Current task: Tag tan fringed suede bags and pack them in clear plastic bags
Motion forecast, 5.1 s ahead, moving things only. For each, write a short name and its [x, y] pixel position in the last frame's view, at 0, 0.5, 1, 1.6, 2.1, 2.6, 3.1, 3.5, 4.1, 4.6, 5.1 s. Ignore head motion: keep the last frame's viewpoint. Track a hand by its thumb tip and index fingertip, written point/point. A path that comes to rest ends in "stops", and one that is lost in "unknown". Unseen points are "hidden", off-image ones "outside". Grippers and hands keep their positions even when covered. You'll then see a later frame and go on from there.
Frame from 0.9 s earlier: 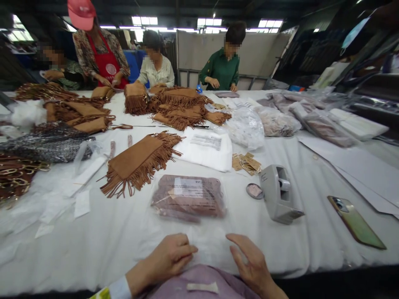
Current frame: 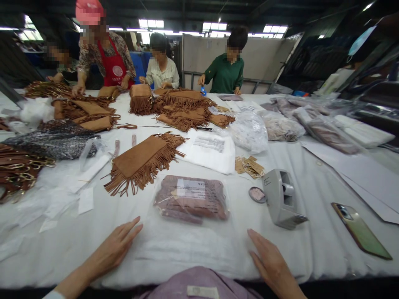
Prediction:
clear plastic bag containing a tan suede bag: [191, 203] [188, 213] [188, 217] [186, 218] [185, 215] [186, 213] [187, 212] [187, 214] [185, 212] stops
strip of clear tape: hidden hidden hidden hidden hidden hidden hidden hidden [305, 220] [301, 235] [263, 223]
left hand: [125, 241]/[141, 228] [147, 237]/[156, 235] [148, 214]/[149, 223] [144, 221]/[148, 221] [143, 215]/[141, 223] [154, 204]/[152, 201] [207, 236]/[214, 218] [205, 234]/[214, 220] [205, 233]/[213, 220] [205, 234]/[213, 220] [209, 236]/[212, 218]
right hand: [252, 252]/[246, 235] [229, 247]/[220, 243] [229, 216]/[230, 230] [224, 215]/[224, 222] [227, 215]/[225, 220] [229, 219]/[221, 211] [237, 211]/[238, 216] [311, 218]/[306, 220] [312, 224]/[309, 227] [303, 230]/[296, 236] [267, 227]/[266, 230]

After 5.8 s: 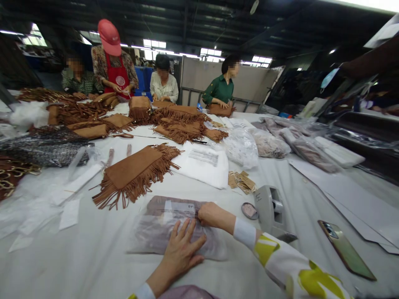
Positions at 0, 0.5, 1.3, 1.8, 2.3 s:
strip of clear tape: hidden hidden [287, 225] [286, 253] [193, 213]
left hand: [201, 255]/[205, 236] [199, 258]/[205, 234] [149, 239]/[153, 221] [149, 239]/[153, 223] [150, 234]/[150, 218]
right hand: [199, 212]/[201, 213] [199, 221]/[201, 232] [294, 226]/[288, 232] [290, 254]/[284, 259] [198, 213]/[197, 217]

